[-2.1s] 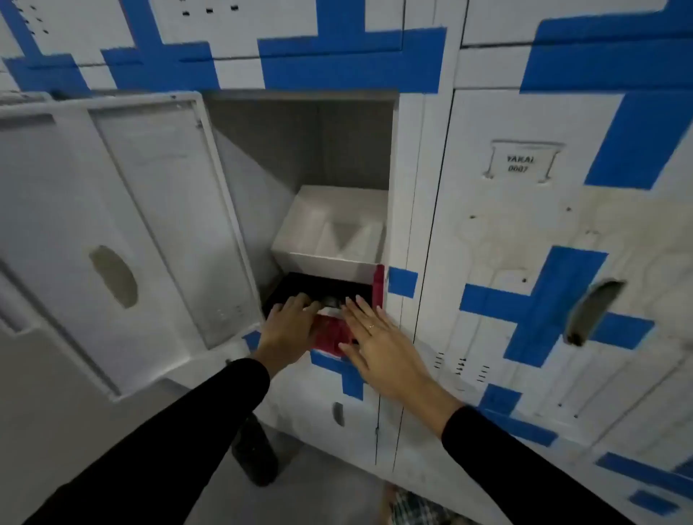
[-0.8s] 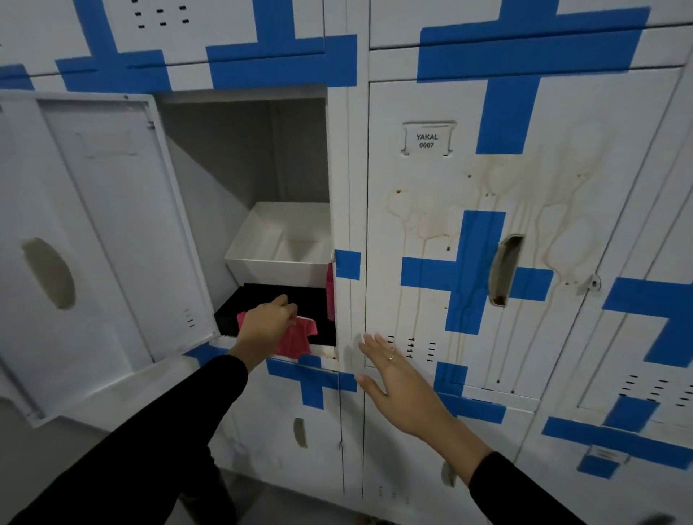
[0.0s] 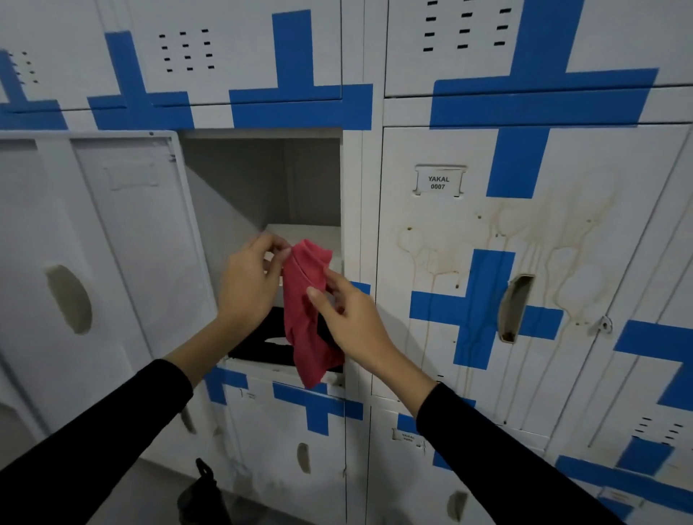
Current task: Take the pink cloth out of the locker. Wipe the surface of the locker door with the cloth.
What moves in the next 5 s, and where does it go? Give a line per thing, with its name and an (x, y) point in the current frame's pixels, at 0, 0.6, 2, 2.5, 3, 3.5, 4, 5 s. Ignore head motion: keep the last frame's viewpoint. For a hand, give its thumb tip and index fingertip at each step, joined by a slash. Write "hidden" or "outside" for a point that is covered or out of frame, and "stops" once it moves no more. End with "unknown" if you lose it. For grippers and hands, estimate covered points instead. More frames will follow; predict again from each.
pink cloth: (307, 314) (372, 315) (543, 459) (521, 412) (507, 411) (500, 399) (508, 386) (510, 380)
left hand: (286, 246)/(289, 250) (341, 257)/(347, 260) unknown
right hand: (307, 287)/(315, 263) (421, 299)/(422, 276) (591, 357)/(559, 364) (520, 350)/(538, 314) (519, 351)/(536, 317) (531, 348)/(550, 311) (528, 315)/(556, 278) (523, 310)/(535, 269)

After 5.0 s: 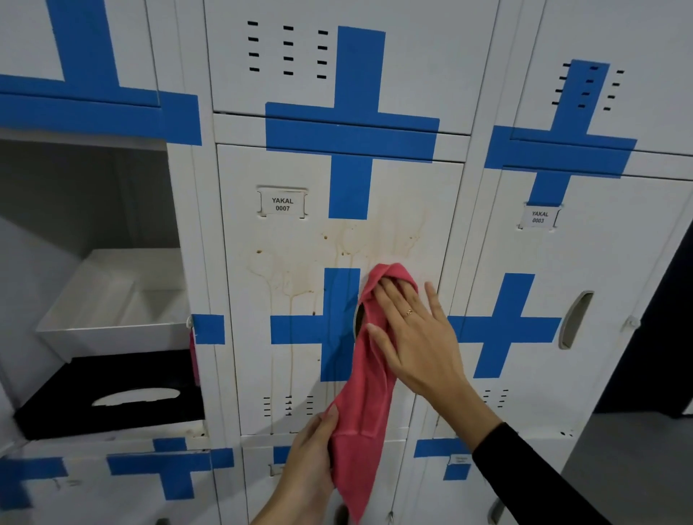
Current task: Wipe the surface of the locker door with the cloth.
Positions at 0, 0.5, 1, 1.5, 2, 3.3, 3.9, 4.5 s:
pink cloth: (366, 390) (365, 380) (351, 381) (327, 406) (311, 410) (301, 431) (305, 433) (315, 444)
left hand: (339, 406)/(352, 406) (329, 403)/(342, 406) (323, 406)/(337, 408) (304, 417)/(319, 421) (286, 423)/(299, 425) (283, 432)/(301, 432) (276, 443)/(295, 439) (285, 451)/(303, 453)
right hand: (370, 321)/(378, 283) (380, 306)/(389, 272) (350, 307)/(362, 271) (318, 343)/(335, 303) (313, 367)/(329, 322) (293, 384)/(306, 337) (312, 375)/(330, 332) (330, 399)/(337, 359)

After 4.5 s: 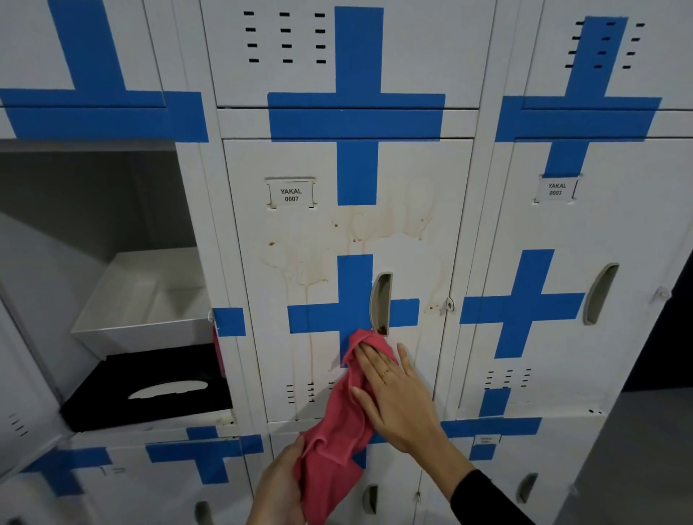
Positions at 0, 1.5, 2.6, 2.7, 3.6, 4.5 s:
pink cloth: (339, 428) (362, 424) (370, 416) (374, 403) (385, 415) (367, 439)
left hand: (310, 435)/(328, 437) (334, 430)/(347, 438) (338, 425)/(346, 435) (344, 420)/(349, 431) (354, 419)/(359, 427) (344, 435)/(352, 444)
right hand: (351, 384)/(355, 345) (373, 374)/(386, 338) (386, 346)/(404, 308) (390, 323)/(419, 288) (404, 353)/(420, 316) (378, 407)/(380, 374)

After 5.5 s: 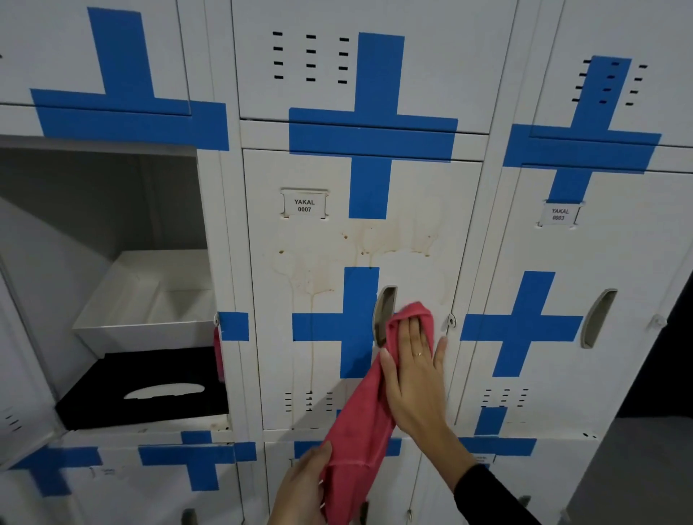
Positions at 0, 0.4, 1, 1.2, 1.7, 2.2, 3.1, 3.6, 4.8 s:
pink cloth: (366, 422) (342, 378) (346, 361) (326, 370) (357, 394) (536, 200) (339, 267) (421, 233) (300, 427)
left hand: (337, 440)/(343, 450) (315, 405)/(325, 412) (320, 391)/(335, 400) (290, 385)/(300, 383) (365, 326)/(374, 341) (280, 303)/(270, 266) (260, 350)/(209, 307) (259, 350)/(207, 305) (220, 372)/(211, 328)
right hand: (385, 346)/(403, 312) (328, 303)/(343, 263) (337, 281)/(353, 244) (332, 315)/(337, 276) (394, 364)/(346, 368) (521, 196)/(557, 174) (320, 298)/(308, 262) (392, 260)/(403, 219) (329, 468)/(294, 443)

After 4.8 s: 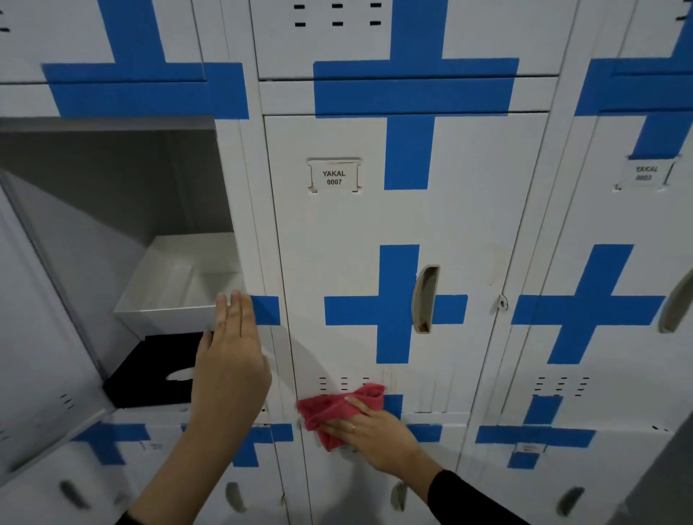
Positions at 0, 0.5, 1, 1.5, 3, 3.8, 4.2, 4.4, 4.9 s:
pink cloth: (336, 410) (468, 407) (318, 392) (444, 416) (363, 324) (478, 268) (458, 368) (457, 384) (388, 371)
left hand: (253, 357)/(241, 312) (269, 357)/(248, 302) (262, 364)/(245, 307) (263, 354)/(246, 300) (276, 366)/(245, 299) (280, 359)/(245, 297) (279, 368)/(247, 303) (280, 371)/(248, 305) (281, 357)/(244, 294)
right hand: (366, 452)/(330, 426) (496, 490)/(447, 396) (341, 437)/(304, 403) (477, 486)/(435, 438) (341, 357)/(342, 319) (451, 282)/(484, 246) (434, 388)/(459, 356) (430, 397)/(452, 372) (373, 419)/(369, 353)

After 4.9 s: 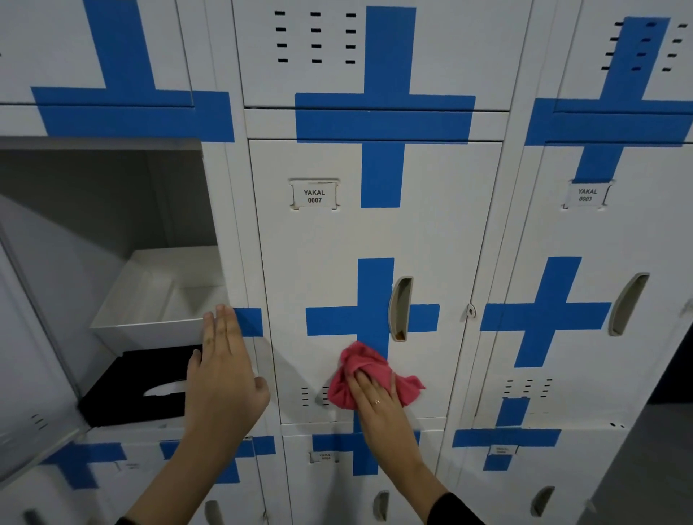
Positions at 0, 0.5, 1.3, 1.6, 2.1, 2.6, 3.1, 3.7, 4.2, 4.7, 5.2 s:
pink cloth: (368, 379) (355, 448) (393, 470) (365, 466) (385, 441) (379, 432) (422, 449) (417, 446) (397, 410) (390, 382) (395, 402)
left hand: (264, 368)/(228, 307) (353, 444)/(350, 423) (360, 374)/(353, 407) (383, 364)/(380, 393) (353, 334)/(359, 362) (334, 339)/(335, 367) (398, 428)/(399, 432) (391, 452)/(392, 441) (379, 409)/(380, 394) (369, 383)/(374, 369) (373, 392)/(378, 377)
right hand: (354, 427)/(349, 362) (362, 420)/(352, 412) (410, 437)/(415, 412) (412, 411)/(404, 391) (415, 419)/(406, 407) (436, 378)/(439, 391) (428, 343)/(409, 335) (452, 320)/(451, 316) (416, 318)/(408, 294) (414, 334)/(424, 288) (426, 363)/(439, 320)

